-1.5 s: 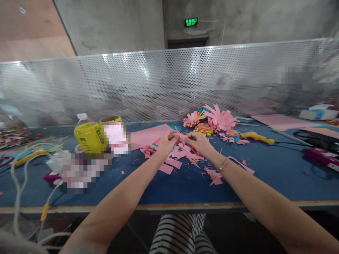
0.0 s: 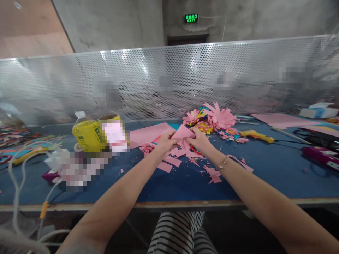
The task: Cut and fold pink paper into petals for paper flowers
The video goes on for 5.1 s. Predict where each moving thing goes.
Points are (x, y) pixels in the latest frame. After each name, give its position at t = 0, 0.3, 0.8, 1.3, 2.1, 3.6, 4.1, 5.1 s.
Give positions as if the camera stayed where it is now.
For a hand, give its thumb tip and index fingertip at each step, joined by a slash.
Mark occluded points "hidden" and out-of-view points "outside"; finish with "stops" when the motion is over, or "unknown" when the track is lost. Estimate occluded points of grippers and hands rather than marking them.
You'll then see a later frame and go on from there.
small folded pink paper: (183, 133) (182, 132) (182, 133) (182, 135) (185, 141) (180, 128) stops
left hand: (182, 139)/(182, 133) (182, 139)/(182, 134) (182, 140)/(182, 137) (177, 139)/(177, 138) (185, 139)/(183, 141) (176, 130)/(172, 128) (173, 129)/(171, 130) (177, 132)/(174, 135)
right hand: (187, 138)/(187, 134) (185, 138)/(185, 134) (185, 138)/(184, 136) (190, 137)/(188, 133) (187, 135)/(182, 133) (186, 133)/(185, 134) stops

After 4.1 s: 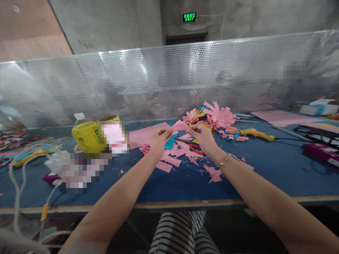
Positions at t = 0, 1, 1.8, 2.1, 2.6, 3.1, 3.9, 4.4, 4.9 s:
left hand: (172, 129)/(171, 130) (176, 132)/(173, 135) (176, 132)/(172, 134) (179, 134)/(175, 136) (176, 133)/(172, 134) stops
right hand: (187, 130)/(187, 128) (187, 131)/(188, 130) (187, 131)/(189, 132) (189, 130)/(191, 129) (189, 129)/(190, 130) (189, 130)/(189, 128) (189, 129)/(189, 128) (189, 129)/(191, 129) (194, 125)/(195, 124)

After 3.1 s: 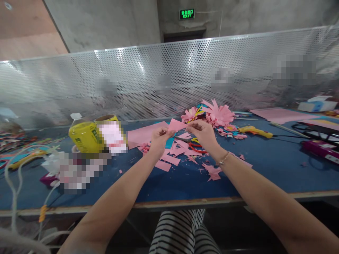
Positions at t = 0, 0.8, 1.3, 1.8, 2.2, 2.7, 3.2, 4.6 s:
right hand: (187, 129)/(187, 127) (187, 128)/(188, 127) (188, 128)/(189, 128) (192, 124)/(193, 122) (187, 129)/(186, 126) (188, 127)/(189, 127) (187, 129)/(186, 130) (184, 131)/(188, 137)

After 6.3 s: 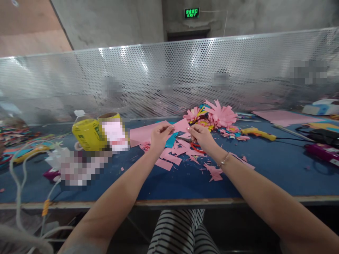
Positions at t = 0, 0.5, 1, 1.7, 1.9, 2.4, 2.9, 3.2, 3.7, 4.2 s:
left hand: (173, 126)/(173, 126) (171, 125)/(170, 126) (174, 126)/(174, 128) (184, 134)/(183, 135) (182, 133)/(182, 135) (169, 124)/(179, 137) (175, 127)/(176, 135) (165, 123)/(173, 134) (178, 130)/(176, 131) (184, 134)/(183, 135)
right hand: (188, 128)/(190, 134) (189, 129)/(191, 134) (188, 129)/(192, 135) (186, 132)/(188, 137) (185, 131)/(188, 137) (184, 133)/(188, 139) (186, 132)/(190, 137) (185, 131)/(190, 137) (189, 128)/(189, 131) (184, 133)/(186, 140)

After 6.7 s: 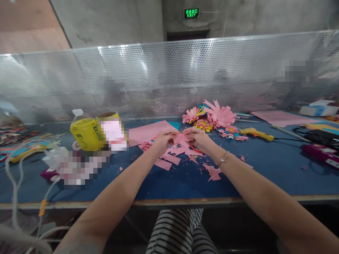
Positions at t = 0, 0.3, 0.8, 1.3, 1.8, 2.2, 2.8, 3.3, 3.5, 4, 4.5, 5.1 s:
right hand: (186, 137)/(184, 133) (190, 132)/(185, 131) (185, 134)/(185, 130) (185, 135)/(184, 130) (185, 136)/(183, 130) (185, 134)/(183, 135) (192, 129)/(191, 128) (184, 136)/(188, 137) (184, 136)/(188, 137) (184, 136)/(184, 138) (187, 134)/(188, 135) (188, 133)/(184, 132)

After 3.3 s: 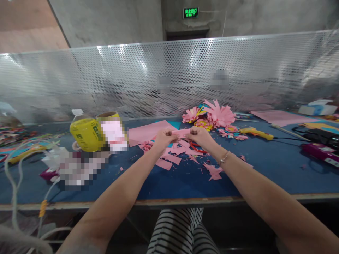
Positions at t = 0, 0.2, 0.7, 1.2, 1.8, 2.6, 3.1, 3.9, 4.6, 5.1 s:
small folded pink paper: (181, 133) (181, 133) (182, 139) (184, 137) (184, 135) (182, 135) (181, 138) (180, 138) (179, 137) (173, 133)
left hand: (182, 136)/(177, 135) (181, 135)/(177, 135) (183, 135)/(183, 138) (175, 133)/(174, 135) (181, 135)/(177, 138) (163, 127)/(159, 118) (139, 119)/(138, 119) (180, 138)/(180, 138) (181, 135)/(177, 139) (177, 134)/(174, 135)
right hand: (184, 136)/(189, 137) (185, 136)/(188, 137) (184, 135)/(184, 137) (188, 133)/(188, 135) (188, 133)/(184, 132) (193, 133)/(183, 130) (192, 135)/(182, 134) (189, 134)/(181, 127) (188, 134)/(186, 134) (197, 144)/(197, 144)

